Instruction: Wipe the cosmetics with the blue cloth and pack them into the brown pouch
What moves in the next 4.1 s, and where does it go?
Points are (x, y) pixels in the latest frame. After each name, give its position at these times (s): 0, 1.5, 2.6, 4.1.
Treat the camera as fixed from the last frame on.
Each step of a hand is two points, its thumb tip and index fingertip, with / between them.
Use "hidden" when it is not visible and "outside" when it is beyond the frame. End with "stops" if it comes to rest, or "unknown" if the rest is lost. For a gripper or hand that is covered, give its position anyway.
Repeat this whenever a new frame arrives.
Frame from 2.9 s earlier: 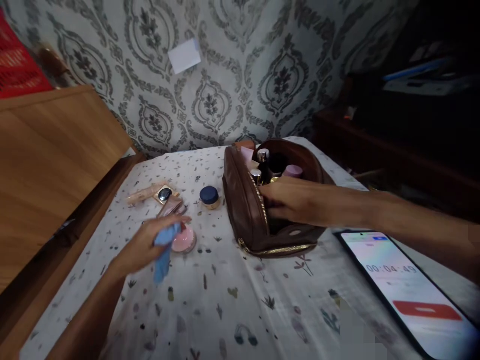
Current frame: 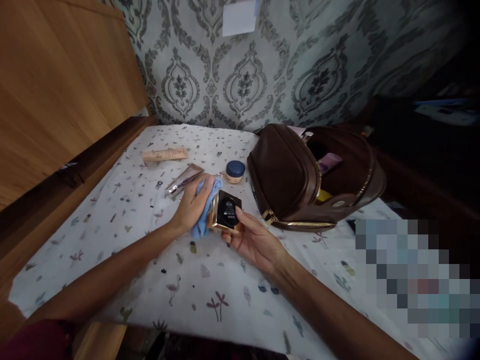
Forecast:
blue cloth: (205, 208) (207, 200) (232, 200) (223, 191)
black and gold square compact: (227, 212) (232, 200) (243, 205) (247, 186)
left hand: (216, 176)/(215, 192) (220, 187)/(215, 193) (229, 209)/(252, 189) (245, 191)/(245, 172)
right hand: (233, 206)/(225, 209) (237, 206)/(237, 201) (246, 202)/(233, 195) (274, 189)/(265, 179)

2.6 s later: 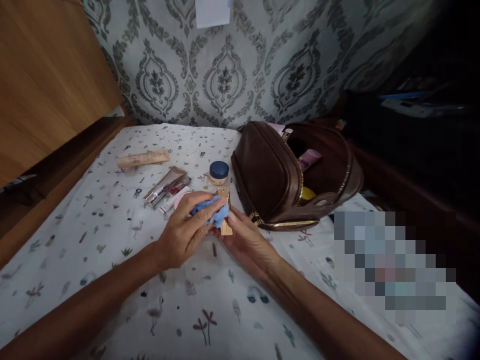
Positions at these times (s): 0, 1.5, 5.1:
blue cloth: (211, 211) (200, 202) (236, 210)
black and gold square compact: (224, 213) (231, 191) (317, 186)
left hand: (208, 220)/(230, 198) (223, 201)/(224, 177) (267, 227)/(303, 217)
right hand: (226, 212)/(214, 203) (253, 198)/(245, 185) (332, 186)/(309, 185)

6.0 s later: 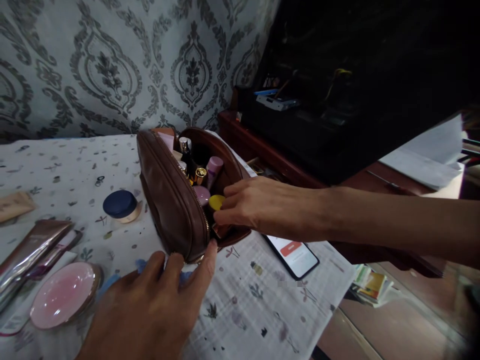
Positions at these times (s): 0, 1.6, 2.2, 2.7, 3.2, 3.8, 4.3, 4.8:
blue cloth: hidden hidden (121, 272) outside (12, 285) (37, 272) outside outside
mauve lip gloss with pale cap: (49, 258) (49, 258) (49, 258) (49, 258) (54, 257) (59, 256) (66, 302) (62, 305)

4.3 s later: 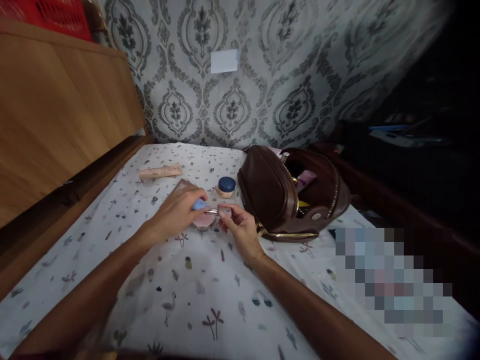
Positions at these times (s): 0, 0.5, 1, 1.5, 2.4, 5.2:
blue cloth: (200, 205) (189, 216) (205, 230) (182, 214) (187, 220) (272, 245)
mauve lip gloss with pale cap: (217, 211) (211, 213) (213, 224) (203, 220) (205, 224) (297, 175)
left hand: (209, 205)/(207, 205) (182, 216)/(197, 210) (196, 226)/(214, 225) (176, 212)/(189, 210) (182, 218)/(196, 213) (272, 232)/(269, 235)
right hand: (217, 211)/(216, 207) (211, 220)/(217, 213) (203, 232)/(206, 221) (207, 226)/(209, 218) (205, 228)/(208, 221) (300, 180)/(305, 173)

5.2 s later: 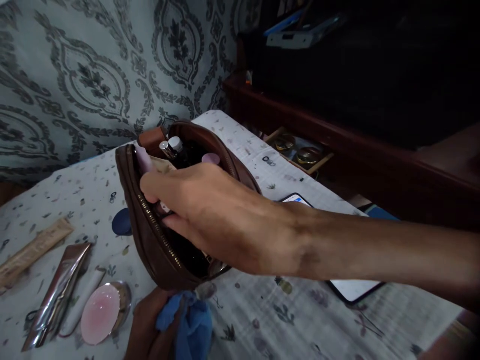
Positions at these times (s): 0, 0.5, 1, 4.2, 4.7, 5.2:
blue cloth: (189, 324) (186, 335) (183, 337) hidden outside outside
slim white tube: (83, 301) (83, 301) (83, 301) (105, 304) (108, 321) (129, 302)
left hand: (184, 299)/(191, 287) (183, 306)/(196, 297) (179, 315)/(192, 301) unknown
right hand: (167, 219)/(155, 218) (166, 218)/(154, 232) (139, 279)/(189, 289) outside/(138, 333) outside/(126, 349) (131, 357)/(112, 345)

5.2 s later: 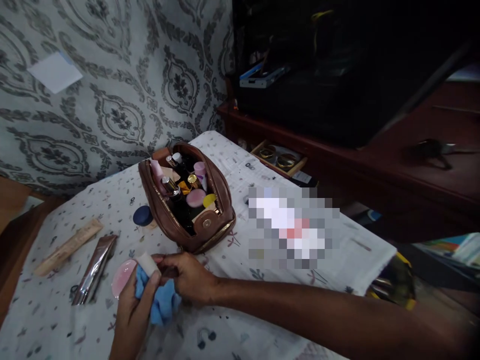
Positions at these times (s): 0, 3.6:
blue cloth: (161, 299) (180, 293)
left hand: (158, 268)/(157, 262) (185, 255)/(193, 270)

